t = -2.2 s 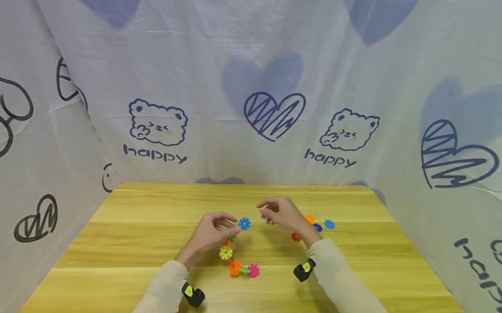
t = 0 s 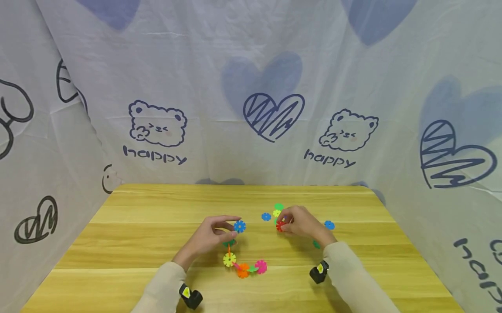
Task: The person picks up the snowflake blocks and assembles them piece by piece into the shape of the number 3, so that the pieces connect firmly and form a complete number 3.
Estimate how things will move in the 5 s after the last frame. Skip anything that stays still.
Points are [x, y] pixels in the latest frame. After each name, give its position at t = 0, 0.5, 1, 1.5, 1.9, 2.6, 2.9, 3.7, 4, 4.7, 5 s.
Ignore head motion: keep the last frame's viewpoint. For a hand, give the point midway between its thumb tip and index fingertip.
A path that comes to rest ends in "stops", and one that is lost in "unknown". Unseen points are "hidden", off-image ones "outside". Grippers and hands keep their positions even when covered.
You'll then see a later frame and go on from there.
red snowflake block: [280, 226] [272, 224] [262, 223] [255, 224] [252, 223] [252, 225] [251, 227] stops
right hand: [277, 222] [269, 220] [260, 220] [253, 222] [250, 221] [249, 225] stops

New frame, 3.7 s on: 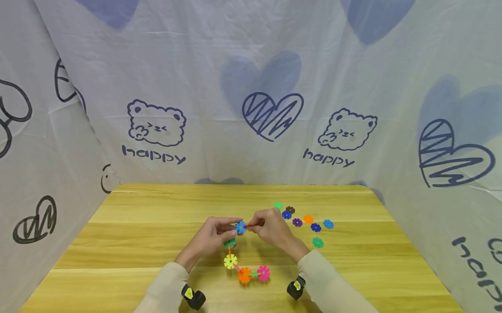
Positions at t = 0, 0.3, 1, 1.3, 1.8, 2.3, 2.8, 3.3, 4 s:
right hand: [247, 225] [246, 226] [246, 227] [246, 226] [266, 214] [284, 212] [294, 215] [295, 219] [297, 220]

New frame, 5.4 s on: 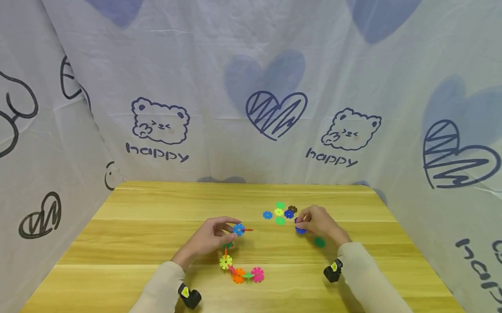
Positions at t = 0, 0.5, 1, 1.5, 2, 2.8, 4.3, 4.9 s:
multicolored snowflake block chain: [227, 253] [226, 253] [226, 253] [227, 253] [227, 253] [228, 254] [223, 235] [220, 214]
red snowflake block: [248, 230] [248, 230] [248, 230] [248, 230] [249, 230] [250, 229] [250, 223] [242, 221]
dark blue snowflake block: [301, 229] [288, 229] [277, 228] [266, 228] [262, 229] [257, 229] [257, 228] [246, 228]
left hand: [238, 226] [238, 226] [238, 226] [238, 226] [239, 226] [239, 226] [238, 216] [232, 210]
right hand: [293, 222] [281, 222] [273, 222] [264, 222] [259, 223] [256, 223] [258, 221] [279, 218]

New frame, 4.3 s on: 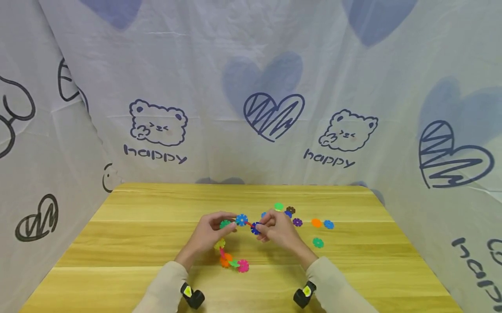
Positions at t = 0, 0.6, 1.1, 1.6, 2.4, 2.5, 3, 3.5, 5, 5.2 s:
multicolored snowflake block chain: [222, 237] [218, 216] [216, 213] [216, 213] [218, 215] [218, 215] [220, 216] [221, 217] [230, 223] [232, 223]
red snowflake block: [249, 224] [241, 222] [237, 221] [237, 222] [239, 224] [239, 225] [240, 226] [242, 227] [249, 236] [250, 239]
dark blue snowflake block: [256, 229] [244, 229] [241, 227] [241, 229] [243, 231] [242, 232] [243, 233] [246, 234] [251, 245] [252, 247]
teal green snowflake block: [318, 243] [318, 243] [318, 243] [318, 243] [319, 245] [319, 246] [317, 248] [308, 243] [277, 224] [271, 225]
left hand: [236, 217] [231, 211] [228, 210] [229, 211] [231, 213] [230, 213] [232, 214] [233, 214] [242, 224] [243, 226]
right hand: [256, 222] [277, 219] [303, 228] [306, 233] [307, 237] [307, 238] [306, 239] [299, 234] [273, 219] [270, 220]

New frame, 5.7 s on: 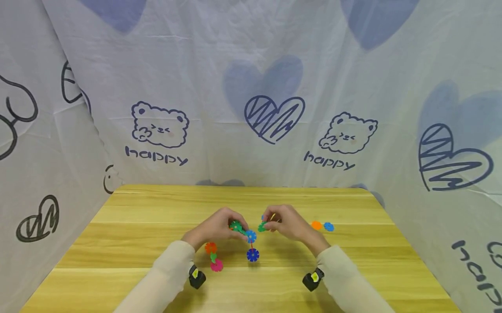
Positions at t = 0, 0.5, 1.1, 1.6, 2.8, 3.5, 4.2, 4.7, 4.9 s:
red snowflake block: [252, 246] [253, 248] [252, 252] [251, 252] [250, 253] [246, 249] stops
dark blue snowflake block: [253, 255] [253, 258] [252, 261] [251, 261] [250, 263] [246, 259] stops
teal green snowflake block: [263, 227] [259, 229] [258, 233] [257, 233] [257, 236] [250, 231] stops
right hand: [261, 222] [258, 223] [257, 229] [257, 229] [256, 232] [268, 215] [294, 212] [305, 217] [306, 219]

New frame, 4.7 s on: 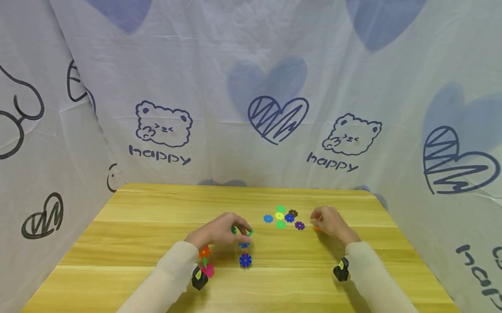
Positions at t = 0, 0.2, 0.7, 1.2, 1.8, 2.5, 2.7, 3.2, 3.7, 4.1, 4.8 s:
orange snowflake block: [317, 228] [317, 228] [316, 227] [314, 227] [313, 231] [298, 225] [293, 223] [281, 221] [271, 223] [265, 225] [258, 227]
right hand: [307, 218] [308, 220] [308, 223] [309, 225] [307, 225] [294, 218] [288, 218] [278, 216] [267, 217] [261, 219] [255, 222]

